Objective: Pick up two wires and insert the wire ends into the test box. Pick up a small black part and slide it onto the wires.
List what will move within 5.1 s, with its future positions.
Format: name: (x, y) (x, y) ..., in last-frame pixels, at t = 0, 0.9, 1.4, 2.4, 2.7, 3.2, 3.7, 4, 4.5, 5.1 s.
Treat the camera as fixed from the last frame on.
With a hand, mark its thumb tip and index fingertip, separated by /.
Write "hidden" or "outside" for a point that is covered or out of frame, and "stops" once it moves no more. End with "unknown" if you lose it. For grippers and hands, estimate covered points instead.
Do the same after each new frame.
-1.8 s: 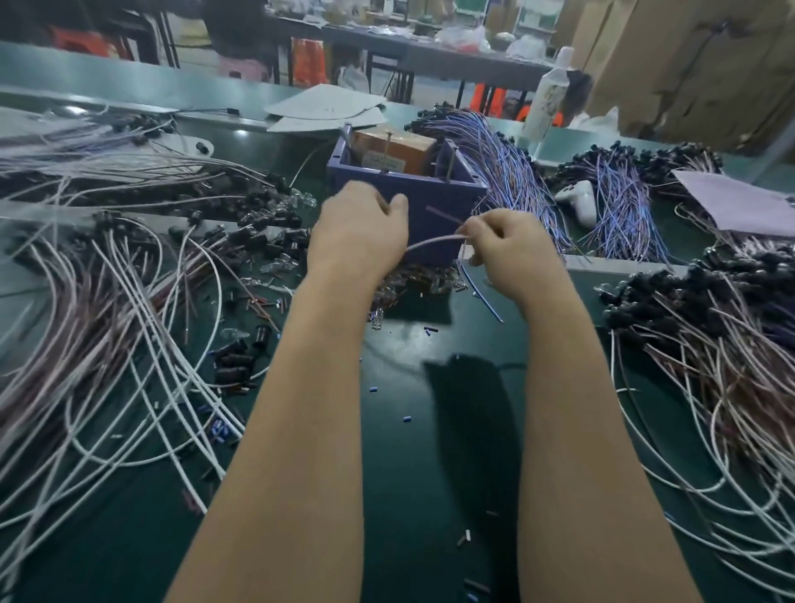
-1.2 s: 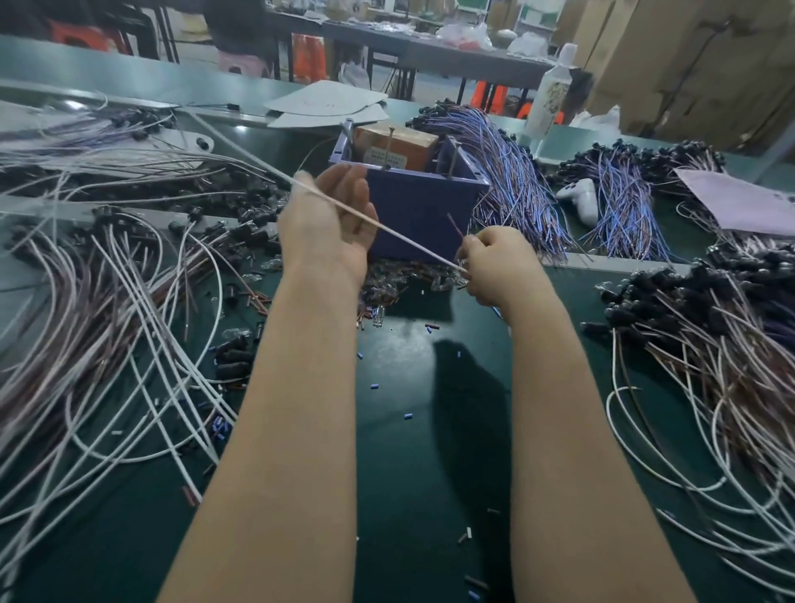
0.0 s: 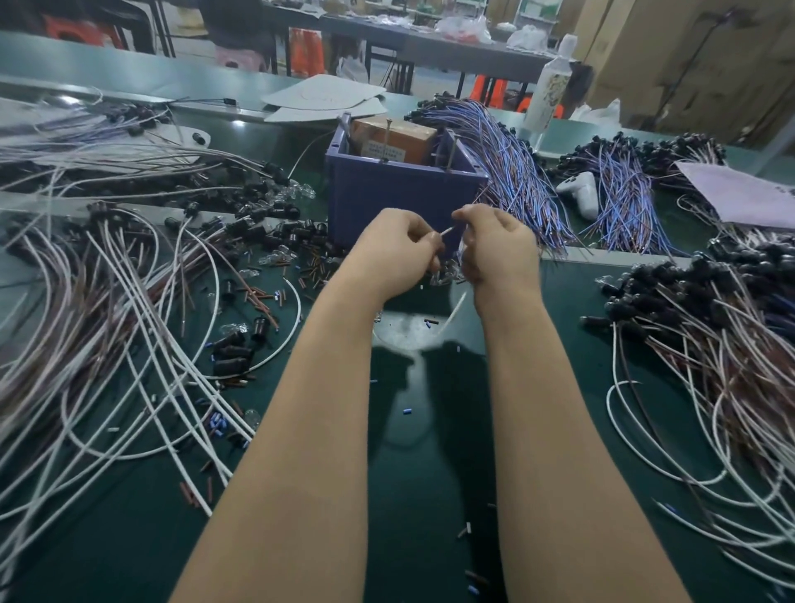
white and brown wires with black socket: (445, 323) (401, 360) (462, 358) (429, 349) (413, 327) (410, 310) (411, 304) (411, 306) (370, 301) (398, 300)
left hand: (432, 230)/(444, 250) (362, 183)/(386, 189) (425, 260)/(434, 277) (353, 214)/(374, 198) (359, 207)/(368, 175) (365, 197)/(376, 167) (364, 198)/(377, 175) (370, 203)/(391, 179) (355, 177)/(376, 171) (430, 223)/(430, 232)
right hand: (460, 217)/(460, 221) (388, 229)/(374, 248) (475, 177)/(452, 196) (467, 250)/(455, 250) (476, 227)/(461, 209) (472, 221)/(469, 197) (471, 218)/(459, 189) (472, 218)/(457, 189) (456, 197)/(454, 194) (419, 228)/(429, 219)

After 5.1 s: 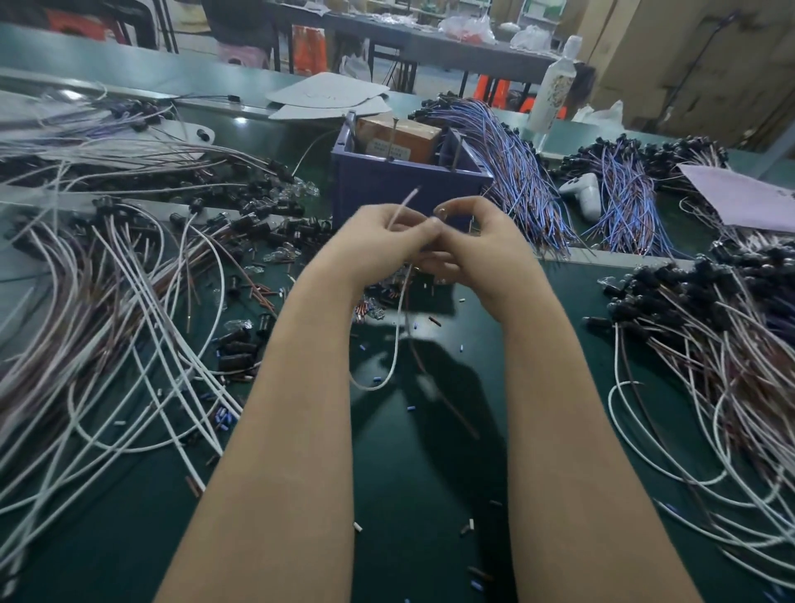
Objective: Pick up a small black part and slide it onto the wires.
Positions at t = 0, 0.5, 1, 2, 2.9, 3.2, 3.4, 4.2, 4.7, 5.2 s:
white and brown wires with black socket: (402, 298) (407, 308) (397, 243) (429, 259) (428, 256) (431, 257) (429, 255) (427, 258) (453, 270) (475, 269)
left hand: (436, 222)/(435, 231) (435, 234)/(432, 236) (429, 218)/(438, 199) (448, 200)/(445, 203) (435, 201)/(439, 207) (443, 193)/(451, 203) (440, 192)/(444, 199) (434, 200)/(437, 204) (325, 147)/(251, 137) (456, 192)/(448, 220)
right hand: (425, 227)/(435, 219) (454, 231)/(450, 259) (454, 222)/(437, 205) (443, 182)/(451, 182) (442, 183)/(449, 168) (445, 178)/(457, 170) (441, 182)/(454, 175) (434, 186)/(449, 179) (468, 159)/(471, 156) (481, 190)/(481, 190)

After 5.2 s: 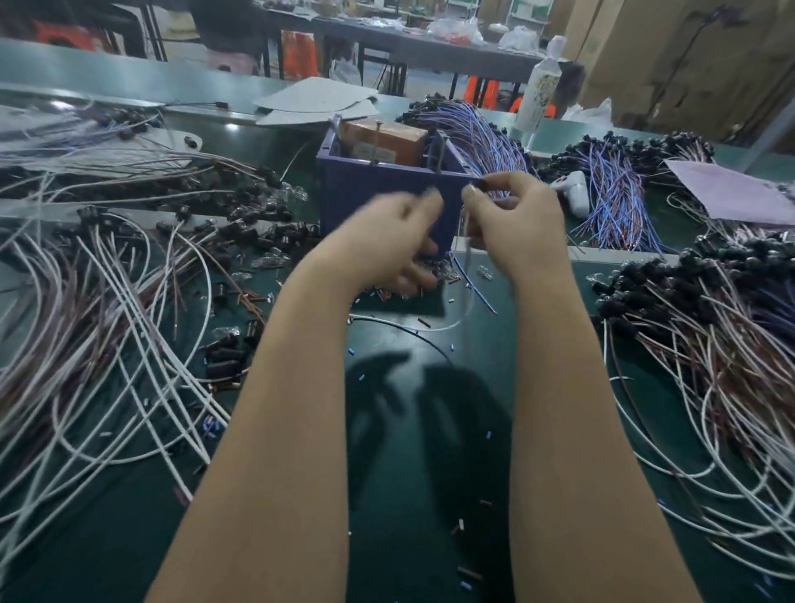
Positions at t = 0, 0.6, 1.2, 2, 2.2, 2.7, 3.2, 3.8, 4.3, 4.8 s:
white and brown wires with black socket: (462, 267) (418, 248) (423, 229) (428, 221) (427, 220) (428, 216) (431, 216) (433, 217) (424, 217) (424, 218)
left hand: (439, 192)/(434, 220) (444, 200)/(452, 209) (432, 204)/(441, 208) (435, 202)/(441, 207) (430, 204)/(438, 210) (431, 207)/(434, 213) (432, 216)/(433, 222) (434, 212)/(442, 212) (421, 210)/(433, 210) (441, 213)/(437, 217)
right hand: (465, 190)/(466, 189) (448, 171)/(456, 173) (428, 182)/(441, 185) (468, 167)/(463, 170) (444, 177)/(444, 183) (435, 189)/(438, 188) (443, 182)/(445, 182) (441, 183)/(453, 177) (427, 188)/(440, 182) (426, 188)/(444, 183)

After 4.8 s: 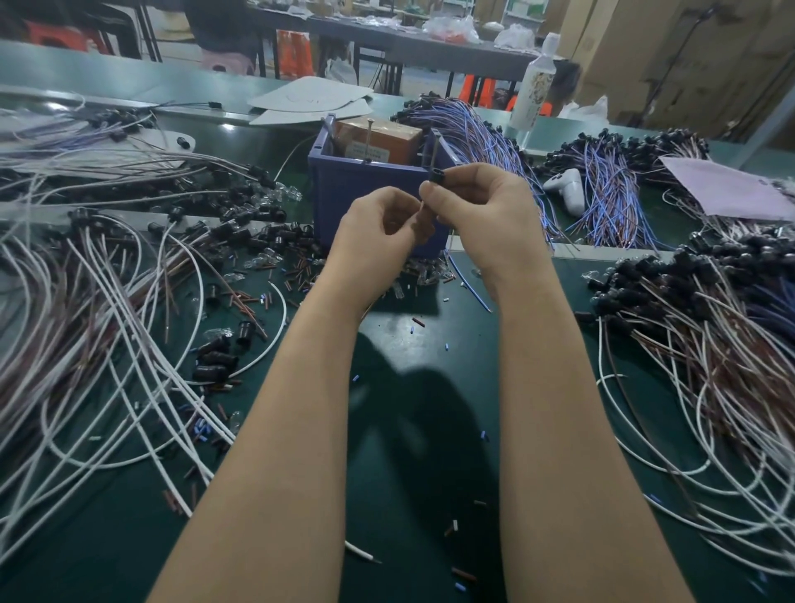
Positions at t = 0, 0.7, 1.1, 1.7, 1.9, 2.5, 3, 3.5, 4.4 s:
white and brown wires with black socket: (416, 218) (389, 279) (387, 284) (382, 258) (381, 256) (394, 243) (399, 239) (409, 226) (457, 208)
small clear bulb: hidden hidden hidden (406, 265) (440, 203) (426, 204) (430, 206) (431, 210) hidden
left hand: (433, 213)/(430, 217) (424, 203)/(421, 183) (414, 225)/(415, 208) (409, 226)/(412, 211) (410, 227)/(413, 213) (415, 222)/(421, 209) (426, 220)/(429, 209) (426, 217)/(422, 211) (444, 178)/(424, 210)
right hand: (418, 187)/(436, 183) (420, 181)/(427, 190) (424, 199)/(426, 212) (407, 269)/(407, 268) (438, 210)/(436, 194) (428, 190)/(429, 188) (432, 196)/(432, 196) (430, 202)/(431, 207) (509, 170)/(502, 193)

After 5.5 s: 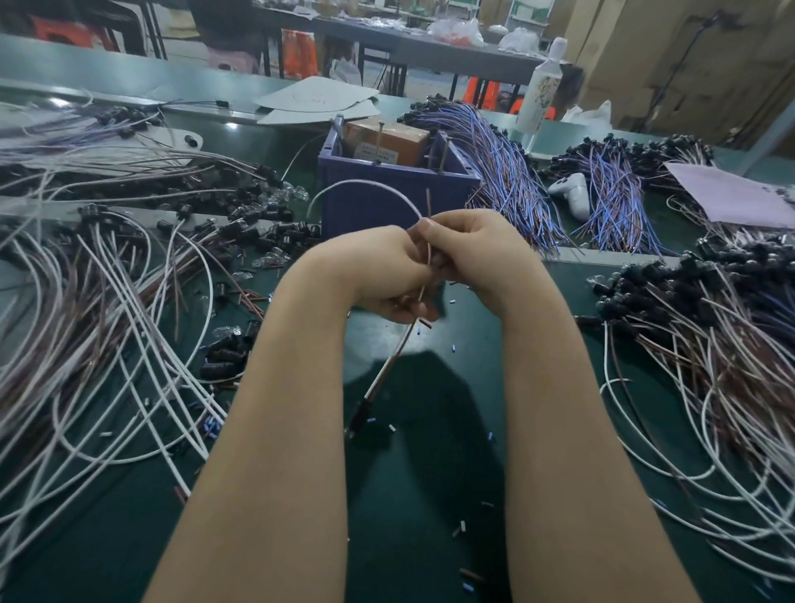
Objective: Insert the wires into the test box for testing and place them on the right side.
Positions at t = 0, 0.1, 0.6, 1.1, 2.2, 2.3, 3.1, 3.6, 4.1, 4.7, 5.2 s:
white and brown wires with black socket: (420, 298) (429, 297) (428, 354) (429, 347) (420, 335) (410, 335) (402, 304) (405, 300) (405, 300) (406, 299) (426, 310)
left hand: (424, 269)/(428, 296) (397, 226)/(406, 258) (403, 254)/(412, 276) (422, 250)/(418, 277) (393, 216)/(399, 223) (378, 206)/(385, 215) (366, 207)/(374, 213) (371, 208)/(375, 212) (384, 207)/(388, 211) (389, 215)/(390, 211) (400, 320)/(398, 307)
right hand: (419, 226)/(405, 242) (421, 230)/(409, 245) (422, 235)/(403, 251) (426, 232)/(415, 244) (449, 217)/(430, 222) (452, 229)/(437, 218) (452, 214)/(456, 202) (454, 217)/(447, 197) (457, 216)/(447, 198) (456, 219)/(448, 199) (417, 235)/(402, 242)

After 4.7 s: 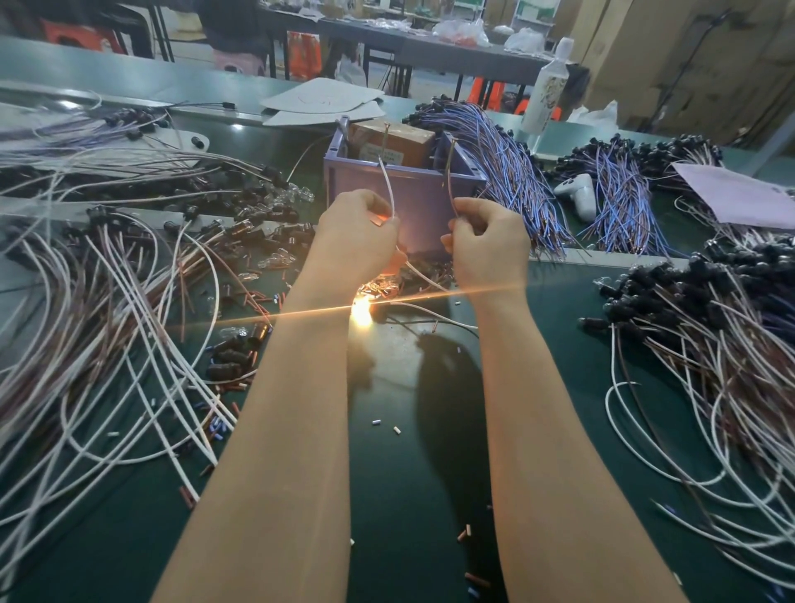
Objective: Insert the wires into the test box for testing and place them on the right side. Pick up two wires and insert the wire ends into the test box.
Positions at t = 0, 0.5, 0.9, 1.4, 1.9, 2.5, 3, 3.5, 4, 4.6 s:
white and brown wires with black socket: (410, 302) (430, 313) (493, 357) outside outside (778, 377) hidden hidden hidden hidden
white and brown wires with black socket: hidden hidden hidden hidden hidden hidden (189, 259) (260, 243) (413, 162) (442, 215)
left hand: (394, 217)/(394, 213) (404, 322)/(403, 310) (394, 268)/(411, 270) (743, 181)/(777, 204) (778, 335)/(760, 327) (558, 201)/(562, 196) (110, 211)/(118, 208) (179, 222)/(196, 228) (411, 152)/(438, 177) (396, 217)/(407, 250)
right hand: (461, 221)/(452, 201) (422, 237)/(407, 244) (407, 271)/(410, 289) (771, 201)/(755, 181) outside (589, 242)/(582, 245) (210, 270)/(222, 268) (277, 202)/(269, 203) (406, 228)/(402, 238) (480, 201)/(475, 203)

